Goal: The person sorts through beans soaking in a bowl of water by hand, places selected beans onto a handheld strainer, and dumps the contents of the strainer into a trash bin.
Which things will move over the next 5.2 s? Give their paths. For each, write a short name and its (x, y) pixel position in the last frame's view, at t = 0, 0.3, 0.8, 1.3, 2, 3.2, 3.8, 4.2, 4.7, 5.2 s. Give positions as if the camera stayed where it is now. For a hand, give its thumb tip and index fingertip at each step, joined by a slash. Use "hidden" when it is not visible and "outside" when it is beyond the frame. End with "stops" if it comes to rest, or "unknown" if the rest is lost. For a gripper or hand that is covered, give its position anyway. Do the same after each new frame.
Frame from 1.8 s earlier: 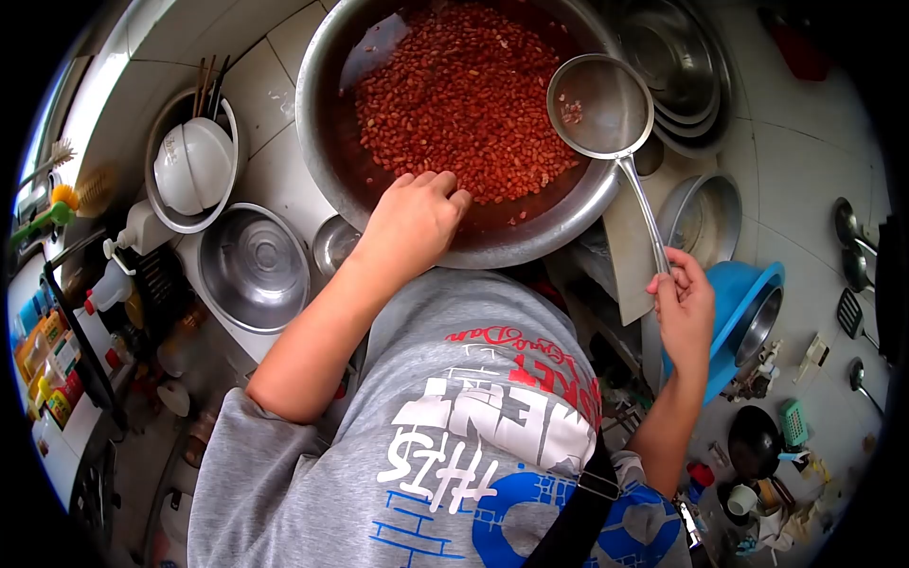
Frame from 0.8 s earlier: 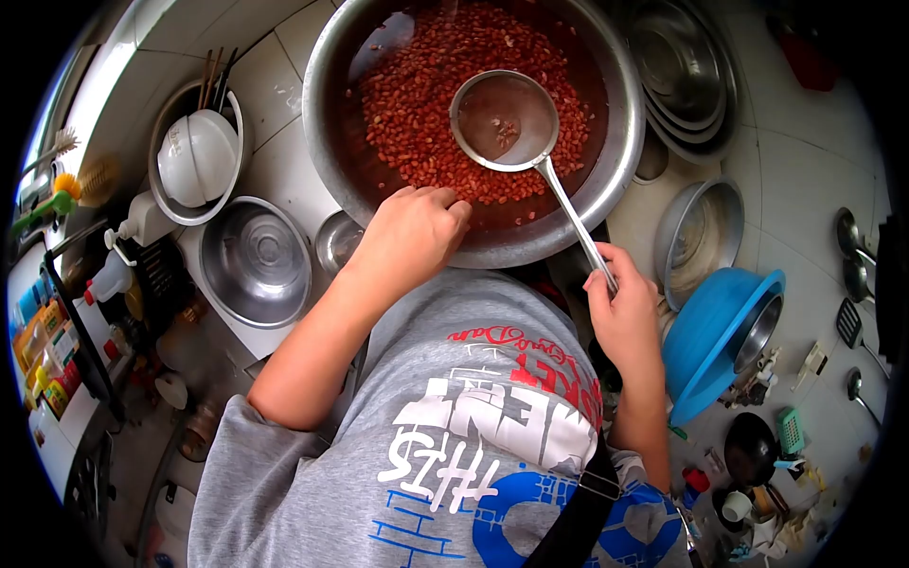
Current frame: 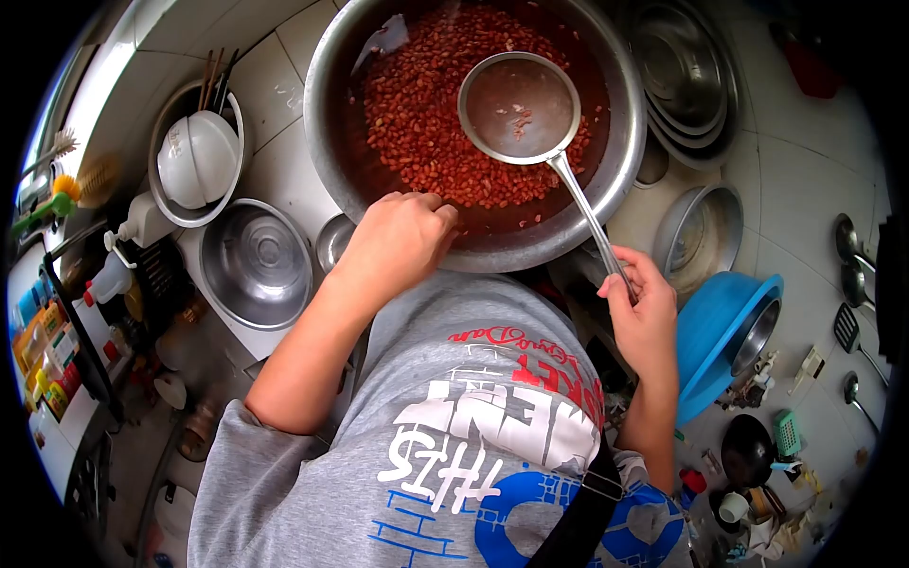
metal mesh strainer with long handle: (521, 109) (572, 98) (626, 89) (631, 98) (621, 107) (537, 112) (533, 112) (542, 111) (617, 109) (624, 116)
left hand: (448, 234)/(442, 225) (393, 167)/(390, 157) (450, 169)/(445, 161) (534, 174)/(536, 165) (529, 176)/(525, 170) (497, 121)/(509, 109) (481, 111)/(490, 94) (459, 114)/(457, 98) (546, 172)/(539, 158) (552, 170)/(549, 156)
right hand: (613, 276)/(612, 253) (646, 271)/(642, 247) (679, 270)/(677, 248) (677, 280)/(678, 255) (665, 284)/(669, 261) (619, 275)/(619, 254) (616, 275)/(616, 253) (622, 273)/(621, 252) (667, 279)/(669, 254) (667, 285)/(670, 262)

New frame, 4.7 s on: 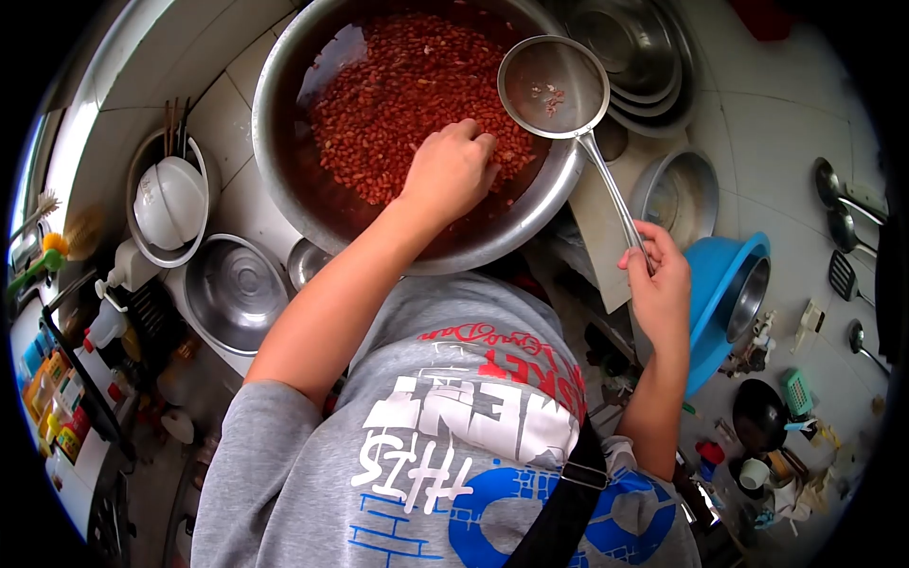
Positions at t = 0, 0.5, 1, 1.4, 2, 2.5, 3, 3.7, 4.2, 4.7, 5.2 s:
metal mesh strainer with long handle: (554, 89) (561, 95) (556, 97) (555, 102) (518, 104) (486, 108) (485, 109) (464, 123) (467, 122) (514, 101) (546, 100)
left hand: (492, 166)/(483, 153) (501, 163)/(497, 149) (502, 164)/(501, 155) (496, 166)/(492, 158) (463, 147)/(448, 151) (404, 150)/(389, 148) (382, 147)/(370, 144) (441, 131)/(443, 124) (435, 133)/(446, 111) (394, 161)/(391, 147) (463, 222)/(472, 209)
right hand: (632, 253)/(632, 227) (633, 260)/(633, 235) (630, 261)/(629, 237) (625, 263)/(627, 240) (604, 261)/(603, 239) (587, 261)/(583, 241) (587, 262)/(584, 242) (567, 271)/(565, 249) (568, 272)/(565, 250) (603, 260)/(601, 237) (622, 265)/(623, 240)

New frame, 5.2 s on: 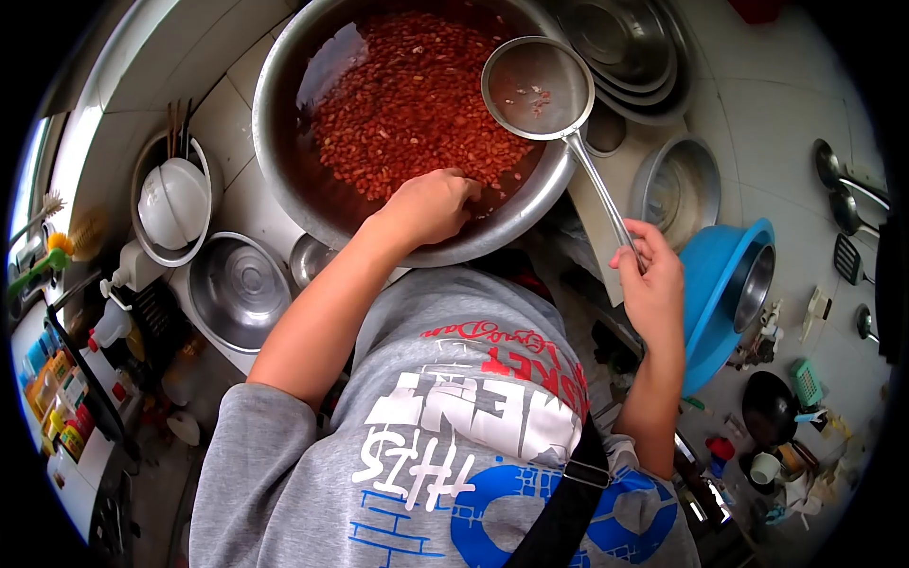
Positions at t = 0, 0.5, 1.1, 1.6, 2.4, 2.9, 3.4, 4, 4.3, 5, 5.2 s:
metal mesh strainer with long handle: (538, 89) (548, 95) (548, 94) (509, 124) (473, 140) (460, 159) (431, 171) (423, 163) (423, 160) (428, 160) (430, 163)
left hand: (462, 213)/(471, 201) (467, 191)/(472, 179) (481, 207)/(498, 194) (397, 195)/(410, 182) (350, 194)/(353, 192) (350, 190)/(354, 182) (343, 188)/(349, 177) (380, 198)/(378, 183) (400, 207)/(393, 187) (390, 169)/(392, 160) (396, 162)/(401, 153)
right hand: (623, 250)/(623, 226) (628, 251)/(628, 228) (628, 250)/(628, 228) (627, 250)/(622, 228) (604, 253)/(598, 232) (593, 264)/(585, 242) (569, 268)/(561, 247) (562, 264)/(553, 243) stops

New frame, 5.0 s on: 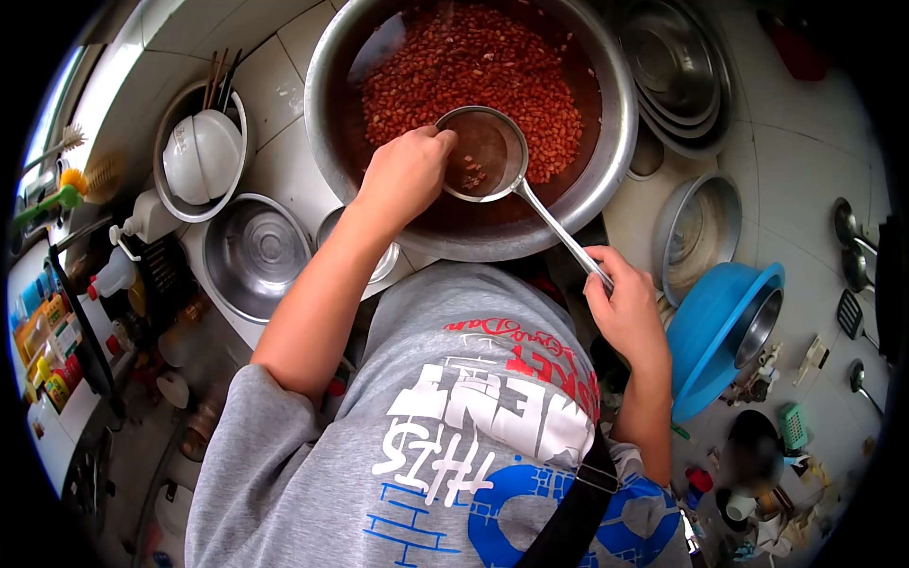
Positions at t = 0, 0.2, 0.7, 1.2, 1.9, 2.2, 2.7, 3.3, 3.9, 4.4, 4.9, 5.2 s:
metal mesh strainer with long handle: (483, 155) (484, 158) (495, 169) (492, 174) (474, 164) (465, 166) (468, 160) (525, 124) (495, 149) (475, 160) (464, 166) (449, 171)
left hand: (442, 157)/(444, 148) (448, 152)/(454, 143) (465, 175)/(483, 158) (475, 161)/(486, 159) (406, 117)/(409, 111) (389, 120)/(399, 116) (381, 127)/(387, 127) (376, 120)/(381, 116) (380, 161)/(394, 159) (382, 180)/(390, 180) (376, 159)/(375, 167) (374, 164)/(373, 172)
right hand: (595, 276)/(589, 255) (594, 279)/(588, 258) (588, 283)/(580, 263) (586, 284)/(575, 264) (586, 283)/(577, 264) (582, 286)/(572, 268) (589, 288)/(576, 269) (620, 280)/(617, 264) (597, 290)/(594, 272) (587, 286)/(584, 268) (576, 285)/(572, 268) (563, 286)/(557, 268)

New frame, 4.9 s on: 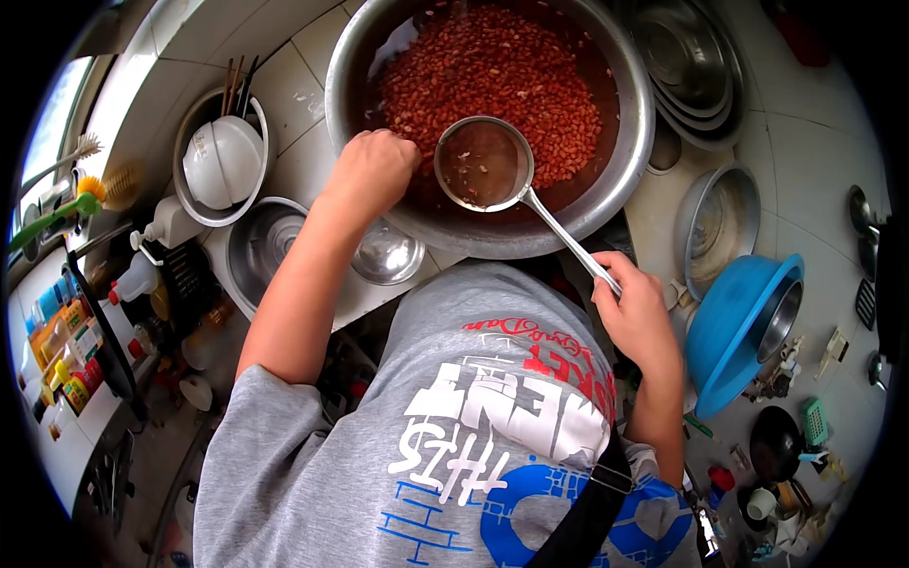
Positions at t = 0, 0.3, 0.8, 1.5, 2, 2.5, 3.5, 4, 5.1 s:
metal mesh strainer with long handle: (486, 165) (471, 170) (463, 169) (469, 163) (539, 132) (557, 132) (647, 278) (623, 420) (690, 480)
left hand: (399, 160)/(398, 168) (397, 165)/(396, 173) (390, 162)/(403, 158) (405, 151)/(411, 146) (484, 215)/(490, 213) (498, 217)/(493, 219) (612, 281)/(624, 271) (628, 425)/(625, 421) (649, 428)/(650, 425)
right hand: (601, 280)/(596, 263) (587, 281)/(581, 264) (579, 289)/(572, 269) (588, 288)/(576, 270) (633, 281)/(626, 261) (642, 287)/(635, 267) (638, 408)/(643, 391) (583, 484)/(585, 477) (670, 465)/(667, 460)

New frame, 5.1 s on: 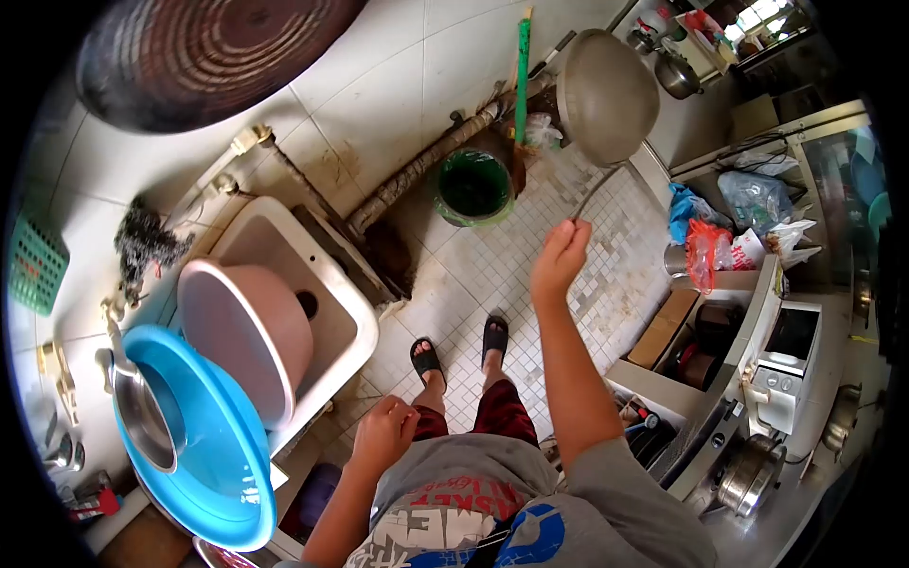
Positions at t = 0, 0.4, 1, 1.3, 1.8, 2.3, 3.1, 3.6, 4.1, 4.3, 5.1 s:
metal mesh strainer with long handle: (606, 99) (518, 95) (550, 99) (581, 75) (459, 187) outside outside (204, 563) (210, 556) (213, 555) (220, 558)
left hand: (415, 418)/(410, 418) (452, 379)/(447, 381) (492, 357)/(488, 361) (503, 367)/(496, 373) (447, 475)/(441, 476) outside outside (233, 561)/(236, 562) (238, 560)/(239, 560) (238, 563)/(239, 563) outside
right hand: (559, 218)/(552, 224) (539, 184)/(537, 191) (583, 188)/(587, 211) (614, 195)/(608, 224) (540, 316)/(543, 329) outside outside outside/(230, 565) outside/(234, 564) outside/(235, 563) outside/(242, 567)

